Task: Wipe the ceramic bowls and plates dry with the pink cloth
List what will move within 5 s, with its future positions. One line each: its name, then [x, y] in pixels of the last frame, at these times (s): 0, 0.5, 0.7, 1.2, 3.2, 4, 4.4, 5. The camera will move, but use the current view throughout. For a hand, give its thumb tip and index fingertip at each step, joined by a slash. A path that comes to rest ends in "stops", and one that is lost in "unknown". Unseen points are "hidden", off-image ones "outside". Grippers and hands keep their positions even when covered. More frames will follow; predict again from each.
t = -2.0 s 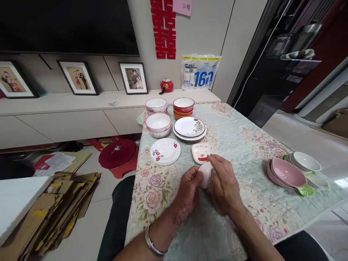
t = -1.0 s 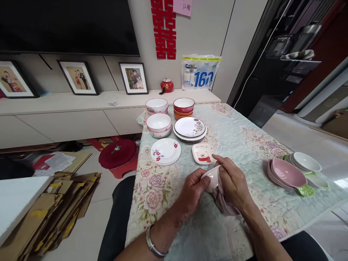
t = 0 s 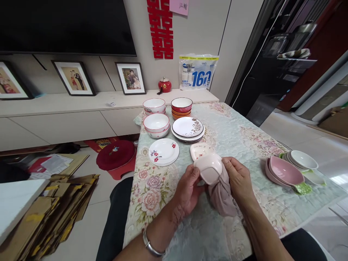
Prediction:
pink square cat dish: [208, 167] [198, 176] [202, 176] [210, 192] [197, 177] [192, 173] [190, 171] [192, 168]
pink cloth: [223, 195] [213, 203] [224, 197] [228, 193] [208, 200] [204, 200] [192, 183] [198, 192]
left hand: [199, 166]/[202, 165] [193, 165]/[200, 162] [189, 163]/[202, 161] [197, 169]/[227, 186] [189, 159]/[208, 168] unknown
right hand: [222, 159]/[220, 165] [209, 174]/[202, 176] [227, 167]/[219, 166] [249, 168]/[237, 160] [202, 190]/[198, 198] [197, 180]/[199, 191] [194, 191]/[187, 187] [199, 187]/[195, 184]

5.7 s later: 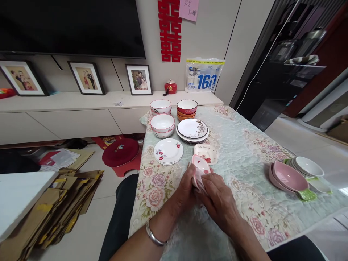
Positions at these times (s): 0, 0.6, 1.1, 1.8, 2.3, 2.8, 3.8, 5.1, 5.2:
pink square cat dish: [200, 170] [199, 170] [201, 169] [200, 170] [200, 176] [216, 176] [205, 173] [209, 174] [209, 174]
pink cloth: [200, 186] [205, 192] [204, 188] [206, 189] [200, 185] [229, 187] [214, 179] [210, 191] [210, 191]
left hand: [193, 163]/[212, 167] [205, 173]/[201, 158] [198, 165]/[208, 164] [203, 169]/[202, 157] [188, 158]/[213, 169] [206, 169]/[220, 170] [205, 167]/[210, 165] [213, 174]/[217, 173] [213, 175]/[216, 174]
right hand: [200, 189]/[196, 188] [204, 187]/[206, 191] [204, 186]/[204, 190] [203, 187]/[202, 187] [203, 193]/[198, 192] [234, 171]/[226, 168] [217, 180]/[212, 172] [210, 184]/[207, 183] [213, 181]/[211, 179]

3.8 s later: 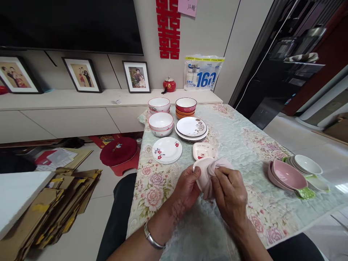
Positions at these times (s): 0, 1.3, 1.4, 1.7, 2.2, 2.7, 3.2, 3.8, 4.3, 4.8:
pink square cat dish: [204, 173] [208, 173] [208, 173] [208, 176] [216, 183] [220, 180] [210, 177] [199, 169] [206, 172] [202, 162]
pink cloth: [213, 178] [209, 190] [210, 190] [217, 185] [224, 190] [236, 193] [215, 190] [209, 171] [213, 181] [214, 207]
left hand: [204, 166]/[210, 164] [212, 173]/[216, 172] [212, 174]/[216, 173] [213, 175]/[214, 175] [224, 187]/[215, 195] [220, 187]/[212, 187] [213, 176]/[213, 177] [198, 164]/[203, 161] [208, 171]/[208, 170] [200, 166]/[202, 162]
right hand: [216, 179]/[211, 172] [210, 183]/[207, 182] [213, 180]/[210, 179] [223, 170]/[220, 166] [226, 171]/[224, 170] [236, 164]/[232, 177] [223, 175]/[219, 161] [213, 179]/[208, 167] [222, 172]/[219, 167] [215, 183]/[214, 187]

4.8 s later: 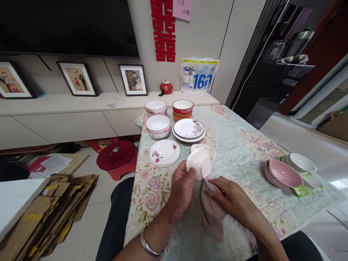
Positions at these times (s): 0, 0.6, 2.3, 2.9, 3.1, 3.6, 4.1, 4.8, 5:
pink square cat dish: [199, 164] [216, 180] [269, 146] stops
cream square bear dish: [202, 149] [202, 149] [202, 149] [201, 154] [202, 155] [193, 168] [193, 166] [189, 164] [189, 165]
pink cloth: [212, 209] [221, 217] [210, 181] [215, 203] [215, 203] [215, 203] [220, 172] [189, 166] [191, 169]
left hand: [197, 167]/[199, 164] [223, 197]/[229, 195] [227, 201]/[230, 205] [210, 186]/[217, 182] [199, 173]/[197, 168] [191, 164]/[196, 159] [183, 155]/[193, 153] [180, 153]/[196, 154] [178, 152]/[196, 154]
right hand: [213, 184]/[212, 188] [224, 170]/[225, 175] [274, 138]/[279, 136] [210, 151]/[210, 154] [208, 155]/[209, 158] [213, 165]/[207, 164] [218, 169]/[215, 161] [190, 166]/[183, 163] [194, 168]/[188, 169]

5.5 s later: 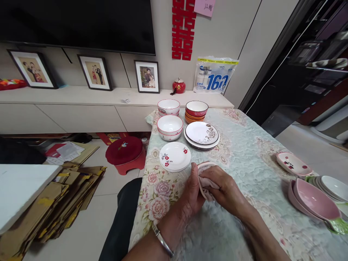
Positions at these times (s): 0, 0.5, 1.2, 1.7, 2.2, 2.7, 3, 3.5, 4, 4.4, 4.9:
pink cloth: [207, 182] [214, 173] [210, 182] [216, 191] [214, 180] [217, 178] [217, 179] [221, 180] [214, 184] [218, 179] [217, 179]
left hand: [195, 161]/[214, 167] [217, 177]/[216, 167] [206, 167]/[212, 161] [214, 177]/[208, 161] [207, 169]/[206, 160] [220, 194]/[220, 177] [216, 194]/[221, 181] [210, 192]/[209, 165] [208, 185]/[214, 175] [206, 176]/[209, 174] [207, 178]/[207, 171]
right hand: [207, 183]/[199, 180] [218, 175]/[213, 168] [216, 178]/[206, 175] [212, 186]/[212, 191] [214, 177]/[213, 175] [214, 177]/[209, 169] [217, 177]/[209, 171] [217, 171]/[217, 173] [218, 183]/[211, 175] [217, 175]/[215, 169] [219, 172]/[218, 170]

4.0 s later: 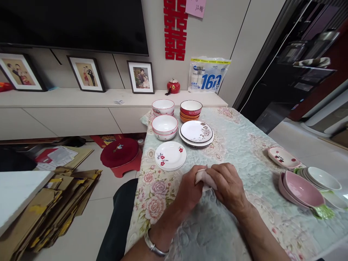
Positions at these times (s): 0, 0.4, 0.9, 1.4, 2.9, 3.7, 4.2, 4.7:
cream square bear dish: [202, 177] [202, 176] [201, 173] [201, 175] [219, 183] [202, 183] [209, 182] [213, 185]
pink cloth: [208, 179] [212, 175] [211, 174] [213, 174] [231, 179] [204, 178] [218, 175] [216, 184]
left hand: [203, 181]/[209, 171] [200, 173]/[204, 171] [202, 174]/[202, 167] [202, 176]/[205, 174] [213, 186]/[217, 193] [213, 179]/[212, 177] [216, 180]/[214, 182] [222, 186]/[222, 184]
right hand: [212, 178]/[205, 171] [211, 171]/[209, 165] [213, 168]/[212, 167] [213, 173]/[209, 166] [224, 167]/[225, 173] [212, 181]/[204, 166] [223, 163]/[219, 163] [222, 173]/[215, 168]

